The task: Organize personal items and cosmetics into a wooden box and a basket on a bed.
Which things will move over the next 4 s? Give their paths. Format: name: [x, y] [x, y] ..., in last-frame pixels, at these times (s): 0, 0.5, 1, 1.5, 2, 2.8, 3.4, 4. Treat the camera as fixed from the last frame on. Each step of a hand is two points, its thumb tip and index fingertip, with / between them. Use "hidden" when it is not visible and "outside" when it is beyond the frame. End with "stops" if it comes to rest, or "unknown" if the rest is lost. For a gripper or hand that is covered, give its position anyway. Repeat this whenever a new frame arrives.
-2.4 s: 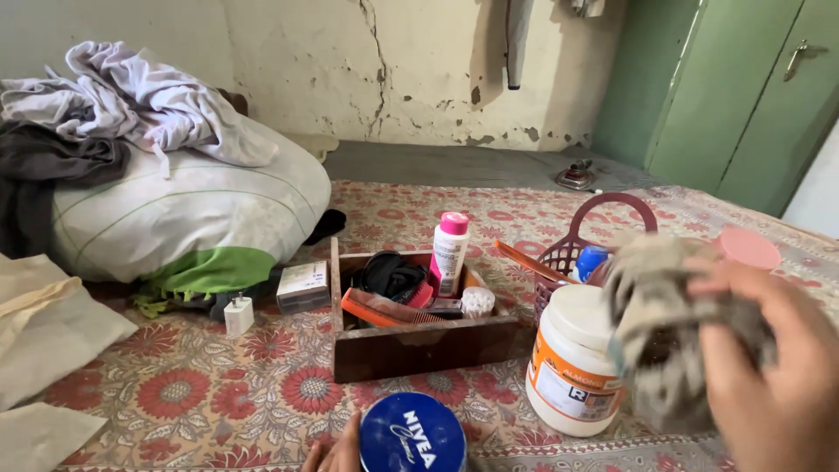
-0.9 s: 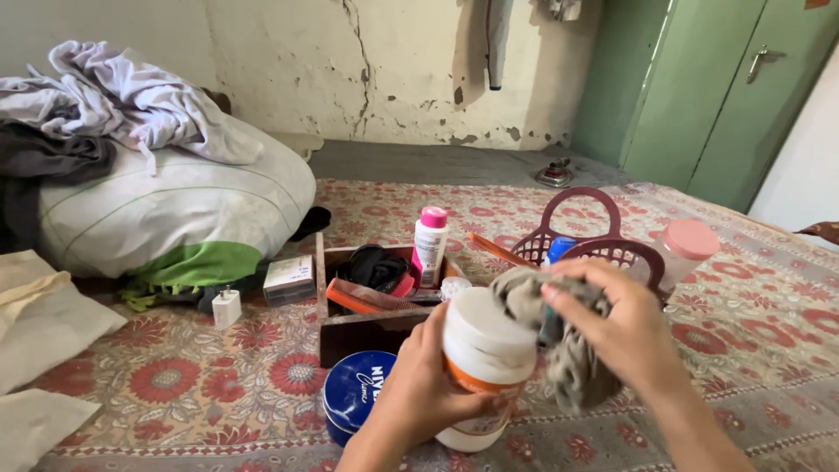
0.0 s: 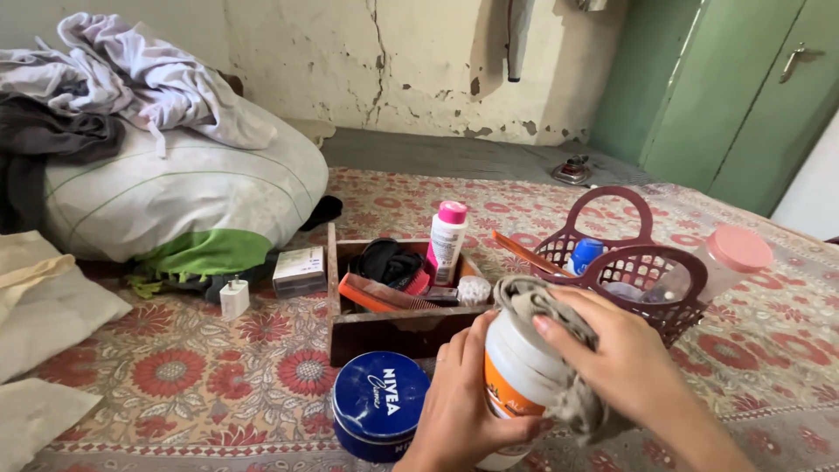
blue Nivea cream tin: [380, 404] [380, 404] [380, 404] [380, 404] [380, 404] [380, 404] [358, 352] hidden
white jar with orange label: [522, 380] [490, 387] [517, 367] [528, 364] [529, 363] [488, 370] [466, 351] hidden
grey-beige wiping cloth: [557, 347] [503, 321] [574, 330] [556, 427] [584, 410] [560, 438] stops
left hand: [544, 424]/[487, 311] [515, 380]/[464, 313] [537, 406]/[459, 317] [552, 407]/[467, 317] [555, 408]/[465, 326] [461, 399]/[412, 343] [397, 460]/[344, 368] [159, 221]/outside
right hand: [537, 325]/[547, 291] [497, 363]/[501, 308] [592, 325]/[588, 314] [579, 414]/[574, 393] [564, 449]/[558, 417] [463, 372]/[493, 284] [456, 385]/[477, 285] outside

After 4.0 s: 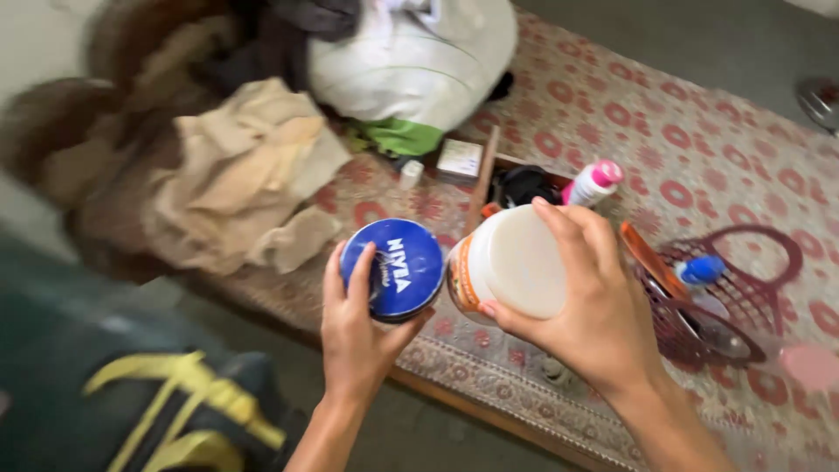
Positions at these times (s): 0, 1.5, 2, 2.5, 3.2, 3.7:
blue Nivea cream tin: [393, 267] outside hidden hidden hidden hidden

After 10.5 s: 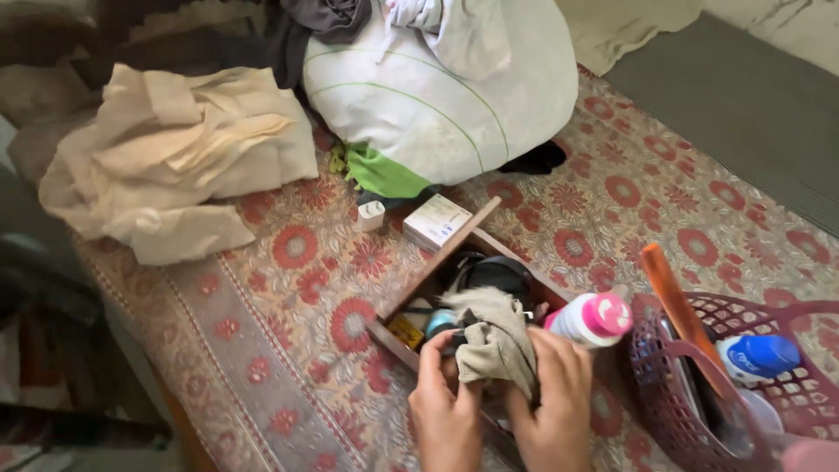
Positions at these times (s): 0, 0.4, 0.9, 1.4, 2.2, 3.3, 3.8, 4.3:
grey-beige wiping cloth: [496, 338] [592, 402] outside [667, 424] [610, 437] [490, 465] [462, 468] [464, 471]
black perfume bottle with gold lettering: [454, 344] [525, 425] outside outside outside outside stops
round cotton swab container: hidden hidden outside outside outside [560, 441] [550, 442] hidden
left hand: [478, 362]/[457, 334] [505, 434]/[485, 408] outside outside outside outside/[480, 466] outside outside
right hand: [515, 378]/[532, 331] [620, 422]/[624, 382] outside/[683, 447] [669, 452]/[679, 414] [640, 440]/[629, 400] [565, 453]/[539, 390] outside/[557, 394] outside/[472, 463]

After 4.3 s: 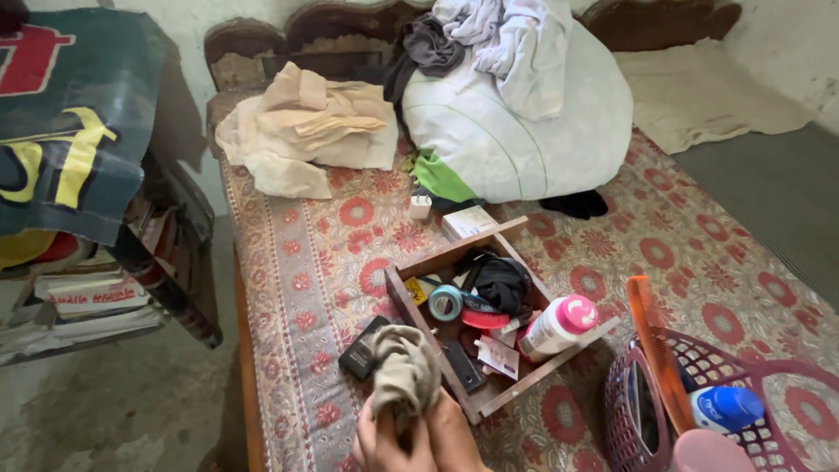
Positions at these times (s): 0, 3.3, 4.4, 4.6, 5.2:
grey-beige wiping cloth: [405, 371] [379, 346] stops
round red hairbrush: [484, 317] [474, 318] [540, 345] stops
flat black rectangular case: [463, 366] [463, 366] [463, 366] [463, 366] [469, 330]
left hand: [423, 414]/[389, 390] [390, 375]/[365, 351] [389, 372]/[364, 349] stops
right hand: [416, 401]/[412, 364] [474, 346]/[487, 319] [490, 340]/[500, 314] [470, 359]/[489, 316] [468, 352]/[485, 321]

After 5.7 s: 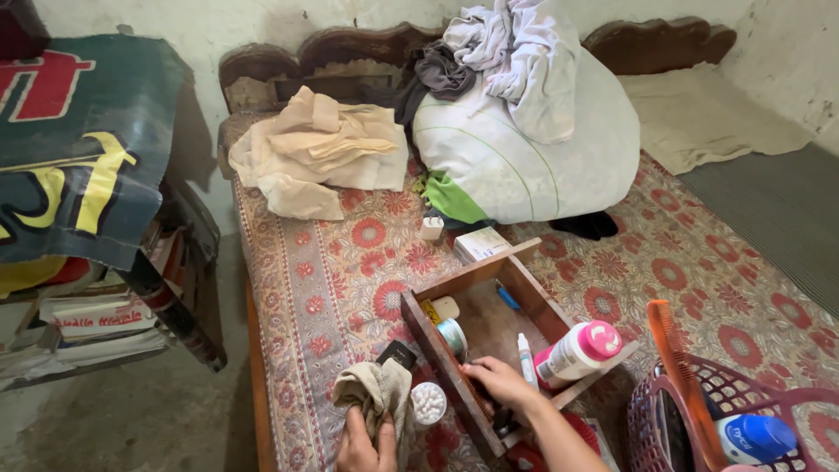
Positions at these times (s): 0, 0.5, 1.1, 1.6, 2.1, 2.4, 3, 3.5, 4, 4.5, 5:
grey-beige wiping cloth: [375, 397] [375, 394] [351, 398] [345, 392] [352, 388] [349, 385] [347, 391] [350, 390] stops
orange-red comb: [475, 391] [462, 358] [426, 440] [407, 434] [407, 434] [407, 434] [407, 434] hidden hidden hidden hidden
small teal jar: [451, 337] [451, 337] [451, 337] [451, 337] [433, 338] [421, 338] [397, 339] [407, 351] stops
yellow matchbox: [430, 312] [430, 312] [430, 312] [430, 312] [430, 312] [430, 302] [371, 298] [346, 312] stops
small white earbud case: [446, 308] [446, 308] [446, 308] [446, 308] [446, 308] [443, 302] [393, 296] [370, 335] stops
flat black rectangular case: [496, 413] [483, 367] hidden hidden hidden hidden hidden hidden hidden hidden hidden
left hand: [387, 420]/[362, 398] [388, 419]/[362, 397] [367, 415]/[341, 396] [360, 409]/[334, 398] [363, 404]/[337, 395] [363, 403]/[338, 390] [363, 409]/[339, 396] stops
right hand: [465, 369]/[467, 374] [464, 370]/[462, 368] [480, 462]/[467, 440] [449, 327]/[457, 309] [430, 315]/[458, 302] [433, 310]/[458, 297] [386, 300]/[395, 281] [384, 318]/[388, 291] [495, 330]/[508, 296] [494, 330]/[494, 309] [505, 359]/[503, 328]

